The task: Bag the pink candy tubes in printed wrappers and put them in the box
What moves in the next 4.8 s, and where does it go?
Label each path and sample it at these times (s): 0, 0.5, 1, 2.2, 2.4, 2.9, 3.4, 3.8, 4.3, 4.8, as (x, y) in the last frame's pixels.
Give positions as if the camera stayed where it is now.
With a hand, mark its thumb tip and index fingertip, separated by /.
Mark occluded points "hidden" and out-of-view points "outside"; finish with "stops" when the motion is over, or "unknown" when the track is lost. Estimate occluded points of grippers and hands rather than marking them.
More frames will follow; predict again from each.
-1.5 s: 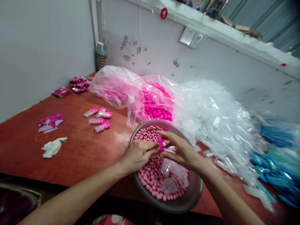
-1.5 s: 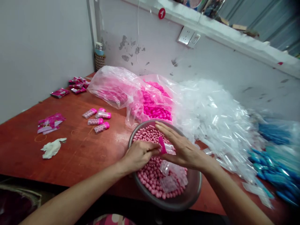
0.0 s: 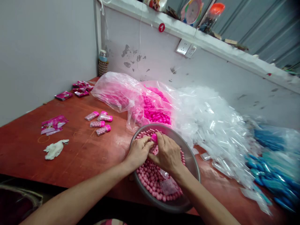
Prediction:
candy tube with pink cap: (153, 140) (144, 128) (116, 128) (115, 130) stops
clear plastic candy tube: hidden hidden (162, 150) (152, 143) (158, 139) (163, 147) (159, 140) (153, 137) (155, 134) (155, 142)
pink tube cap: hidden hidden hidden hidden hidden hidden hidden hidden (163, 120) (158, 137)
left hand: (152, 142)/(157, 143) (145, 131)/(146, 126) (124, 125)/(126, 121) (147, 134)/(151, 130) (157, 142)/(158, 137) (160, 147)/(164, 149) (157, 139)/(160, 140) (155, 136)/(159, 138) (154, 134)/(157, 131) (158, 140)/(161, 137)
right hand: (153, 147)/(155, 135) (160, 144)/(167, 122) (165, 148)/(164, 146) (154, 146)/(153, 145) (158, 148)/(156, 143) (165, 151)/(161, 144) (166, 132)/(165, 139) (157, 111)/(156, 111) (164, 120)/(160, 117) (166, 142)/(160, 135)

